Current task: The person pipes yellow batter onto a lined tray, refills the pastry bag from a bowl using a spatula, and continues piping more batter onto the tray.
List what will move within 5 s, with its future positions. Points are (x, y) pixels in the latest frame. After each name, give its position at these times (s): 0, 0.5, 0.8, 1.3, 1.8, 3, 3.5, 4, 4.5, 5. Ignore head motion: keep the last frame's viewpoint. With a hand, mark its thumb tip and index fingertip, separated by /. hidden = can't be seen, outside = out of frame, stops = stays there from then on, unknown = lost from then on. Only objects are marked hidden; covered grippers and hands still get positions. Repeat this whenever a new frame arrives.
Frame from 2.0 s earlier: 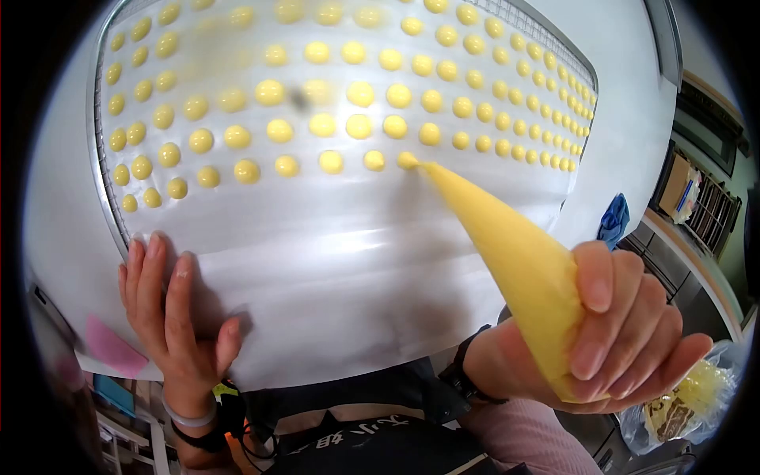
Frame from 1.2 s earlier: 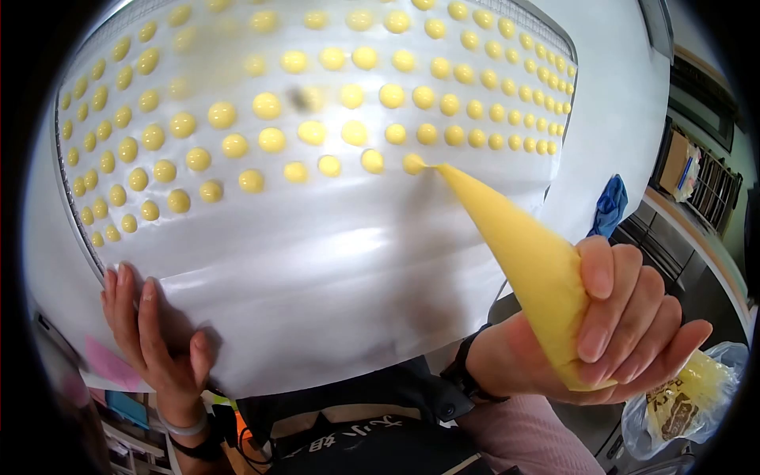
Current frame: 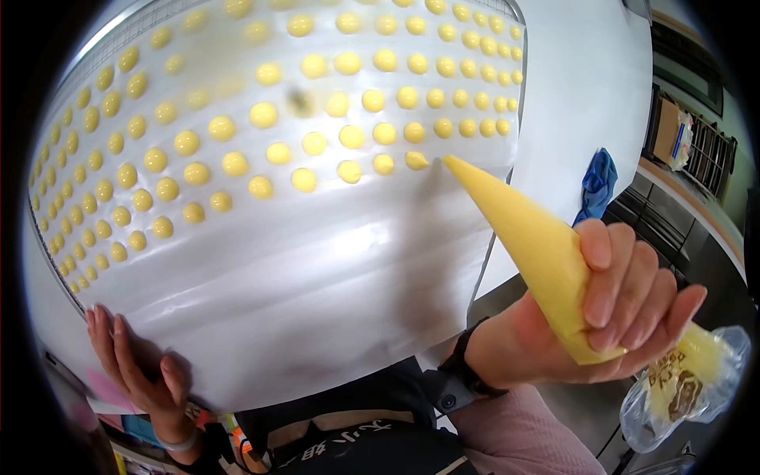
pastry bag of yellow batter: (540, 247) (550, 233) (564, 230) (575, 222) (620, 378) (105, 392) (118, 391) (141, 402) (177, 406) (200, 377)
left hand: (155, 350)/(113, 311) (159, 348)/(115, 308) (158, 347)/(115, 308) (153, 346)/(112, 309) (152, 356)/(115, 318) (160, 359)/(123, 328) stops
right hand: (699, 277)/(625, 352) (690, 261)/(627, 323) (689, 256)/(634, 314) (687, 246)/(636, 295) (704, 405)/(675, 446) unknown

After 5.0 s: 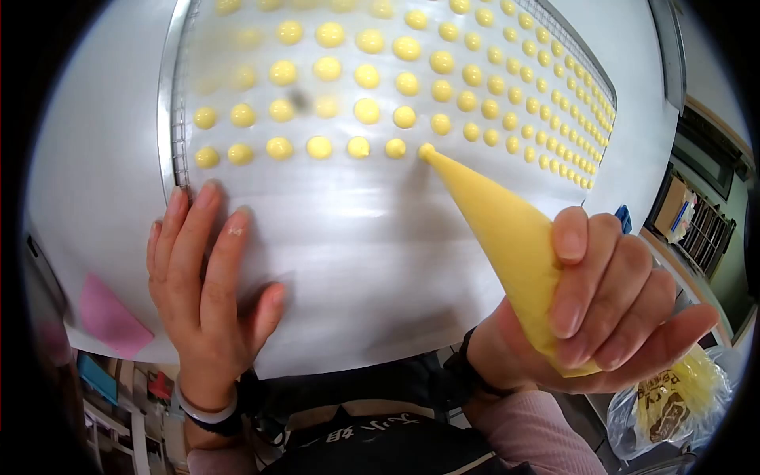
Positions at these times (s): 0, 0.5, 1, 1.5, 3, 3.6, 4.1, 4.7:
pastry bag of yellow batter: (520, 247) (545, 247) (571, 254) (575, 243) (605, 245) (611, 253) (615, 252) (621, 256)
left hand: (275, 273)/(238, 209) (281, 271)/(238, 204) (264, 272)/(232, 205) (264, 270)/(232, 202) (269, 267)/(233, 197) (271, 263)/(231, 196) (275, 262)/(237, 194) (269, 258)/(236, 191)
right hand: (713, 307)/(605, 374) (707, 294)/(619, 358) (705, 293)/(634, 349) (696, 275)/(635, 325) (688, 272)/(646, 306) (684, 276)/(647, 306) (678, 273)/(645, 298) (681, 284)/(651, 307)

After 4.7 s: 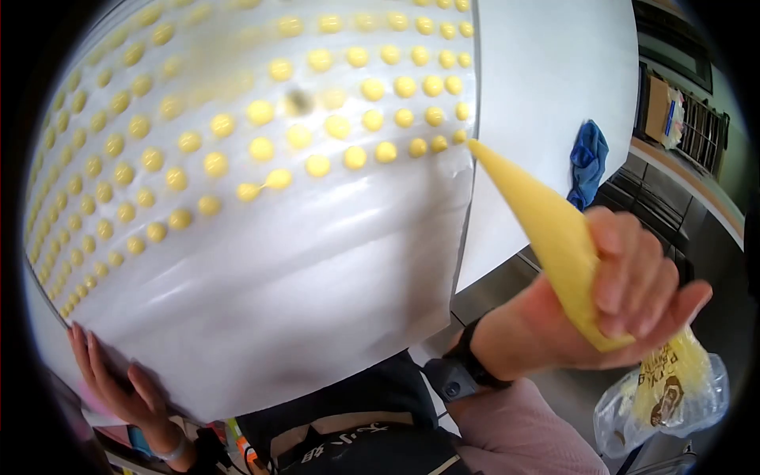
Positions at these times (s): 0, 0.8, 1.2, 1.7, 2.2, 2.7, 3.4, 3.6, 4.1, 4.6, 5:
pastry bag of yellow batter: (558, 235) (88, 403) (91, 406) (90, 406) (100, 405) (117, 410) (146, 404) (160, 400) (188, 383) (265, 386) (323, 362)
left hand: (118, 358)/(83, 327) (138, 383)/(107, 353) stops

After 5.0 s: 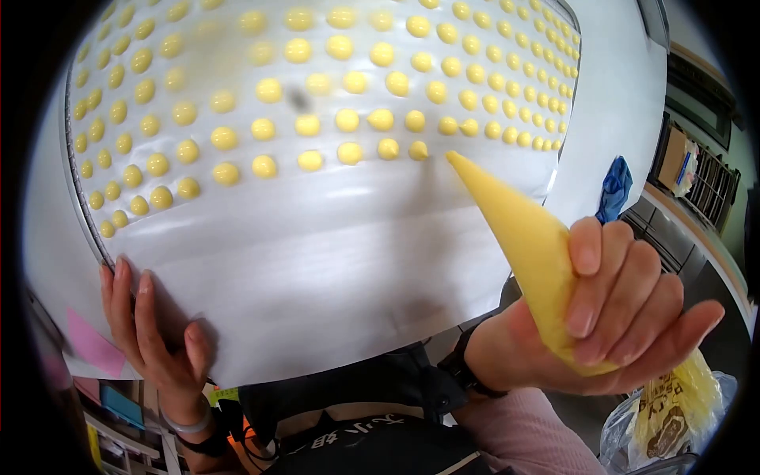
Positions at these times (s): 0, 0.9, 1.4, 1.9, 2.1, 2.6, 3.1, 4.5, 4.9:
pastry bag of yellow batter: (537, 247) (562, 228) (577, 230) (595, 231) (589, 222) (605, 229) (626, 253) (122, 328) (141, 335)
left hand: (184, 316)/(141, 267) (178, 311)/(141, 265) (179, 308)/(141, 262) (182, 309)/(141, 262) (181, 310)/(142, 261) (178, 308)/(140, 261) (178, 313)/(140, 264) (181, 324)/(153, 278) (180, 329)/(150, 282)
right hand: (715, 283)/(618, 358) (700, 258)/(630, 311) (696, 259)/(639, 303) (694, 254)/(645, 290) (690, 247)/(643, 282) (690, 249)/(648, 278) (696, 284)/(671, 302) unknown

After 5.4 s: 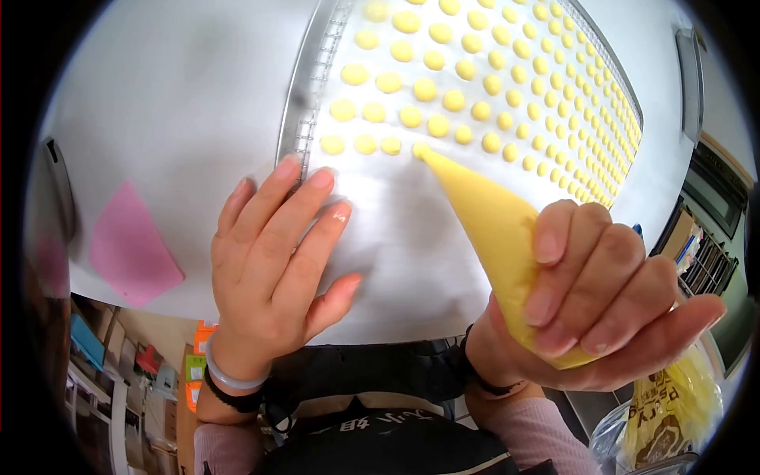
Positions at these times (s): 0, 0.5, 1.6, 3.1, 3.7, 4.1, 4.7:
pastry bag of yellow batter: (502, 237) (538, 262) (573, 258) (610, 268) (602, 256) (604, 256) (612, 263)
left hand: (348, 263)/(335, 203) (350, 269)/(332, 208) (452, 294)/(476, 242) (487, 299)/(501, 255) (503, 275)/(524, 237) (497, 275)/(524, 234) (507, 265)/(521, 234)
right hand: (717, 297)/(595, 364) (716, 311)/(615, 369) (706, 303)/(634, 348) (698, 298)/(653, 329) (690, 286)/(645, 314) stops

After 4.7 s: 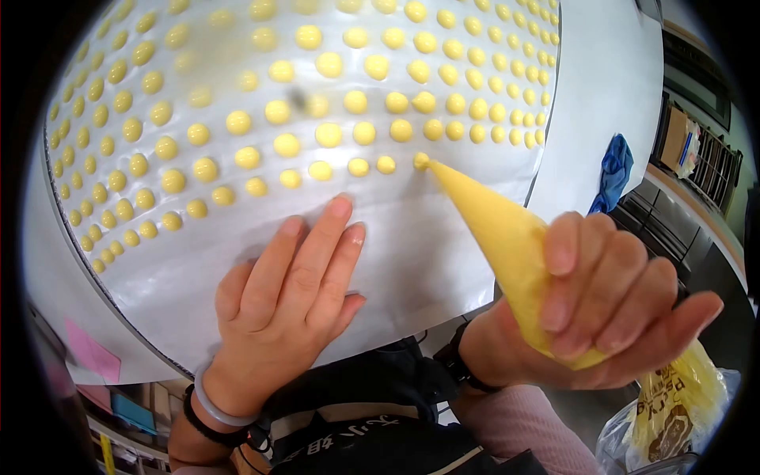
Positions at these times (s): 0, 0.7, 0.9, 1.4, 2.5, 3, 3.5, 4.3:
pastry bag of yellow batter: (515, 247) (542, 231) (563, 236) (569, 223) (685, 292) (166, 437) (108, 362) (128, 369)
left hand: (345, 280)/(345, 233) (360, 279)/(348, 231) (363, 278)/(350, 230) (368, 278)/(353, 226) (306, 328)/(291, 287) (185, 352)/(156, 322) unknown
right hand: (713, 282)/(611, 350) (702, 266)/(625, 317) (702, 263)/(636, 308) (695, 248)/(635, 288) (717, 348)/(715, 330) unknown

